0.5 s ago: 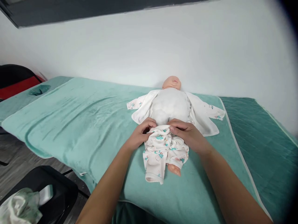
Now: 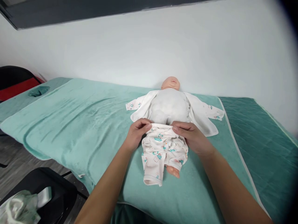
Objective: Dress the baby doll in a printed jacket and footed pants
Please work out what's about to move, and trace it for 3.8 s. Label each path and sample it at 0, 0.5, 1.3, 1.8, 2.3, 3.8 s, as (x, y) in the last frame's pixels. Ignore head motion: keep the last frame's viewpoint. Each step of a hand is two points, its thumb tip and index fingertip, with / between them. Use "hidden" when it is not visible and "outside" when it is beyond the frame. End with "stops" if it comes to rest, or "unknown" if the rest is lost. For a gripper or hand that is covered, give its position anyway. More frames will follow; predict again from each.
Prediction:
white printed baby pants: (163, 148) (163, 138) (163, 137) (161, 136) stops
left hand: (152, 125)/(150, 127) (148, 109)/(146, 114) (155, 109)/(152, 108) (153, 107)/(152, 110) (152, 106)/(151, 108) (158, 113)/(160, 106)
right hand: (173, 128)/(176, 135) (189, 121)/(182, 126) (182, 117)/(182, 118) (177, 114)/(178, 115) (187, 113)/(188, 111) (183, 115)/(181, 111)

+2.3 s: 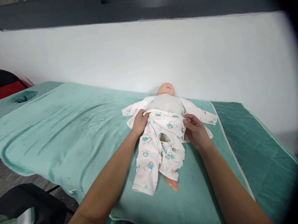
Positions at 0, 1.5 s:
left hand: (149, 112)/(149, 114) (156, 120)/(157, 112)
right hand: (184, 120)/(185, 117) (181, 121)/(178, 117)

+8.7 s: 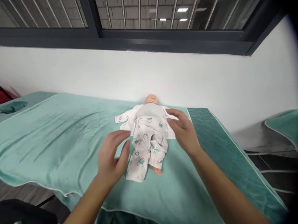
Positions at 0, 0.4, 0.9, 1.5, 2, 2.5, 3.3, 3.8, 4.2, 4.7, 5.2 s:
right hand: (169, 119)/(167, 113) (153, 114)/(155, 117) (155, 114)/(158, 120) (164, 110)/(163, 113) (162, 110)/(162, 116) (162, 112)/(163, 117) (166, 110)/(165, 109) (160, 121)/(158, 120) (159, 120)/(158, 115) stops

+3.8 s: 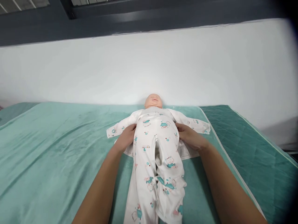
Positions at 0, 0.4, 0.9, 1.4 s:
white printed baby pants: (153, 159) (159, 157) stops
left hand: (141, 128)/(144, 129) (145, 126)/(148, 126) (141, 127)/(144, 126) (147, 135)/(149, 126)
right hand: (170, 134)/(166, 131) (168, 131)/(165, 123) stops

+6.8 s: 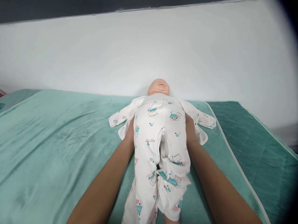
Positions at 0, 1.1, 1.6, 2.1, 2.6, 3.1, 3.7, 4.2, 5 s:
white printed baby pants: (157, 151) (154, 152) (154, 153) (155, 148) (157, 146) (156, 145) (154, 145) (153, 158) (153, 179)
right hand: (172, 118)/(172, 118) (169, 107)/(168, 106) (164, 110)/(170, 114) (164, 102)/(166, 105) (163, 102)/(164, 101) (175, 115)/(170, 108) (185, 167)/(180, 156) (149, 218)/(152, 198) (186, 208)/(177, 186)

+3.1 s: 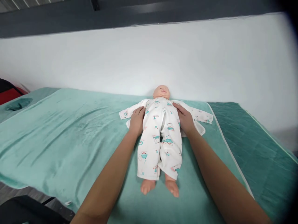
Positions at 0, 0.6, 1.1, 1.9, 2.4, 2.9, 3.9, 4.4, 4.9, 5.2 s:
white printed baby pants: (159, 136) (158, 134) (157, 140) (157, 151) (157, 136) (157, 147) (158, 138) (158, 134) (156, 136) (157, 138)
left hand: (145, 116)/(147, 108) (143, 135)/(147, 132) (143, 175)/(140, 176) (146, 175)/(145, 174) (162, 177)/(164, 176) (157, 199)/(159, 199) (144, 142)/(147, 129) unknown
right hand: (176, 111)/(172, 105) (182, 146)/(178, 138) (152, 184)/(155, 172) (181, 178)/(175, 162) (172, 179)/(175, 175) (192, 209)/(192, 214) (178, 146)/(174, 136) (169, 138)/(166, 131) (165, 146)/(162, 137) (174, 143)/(172, 142)

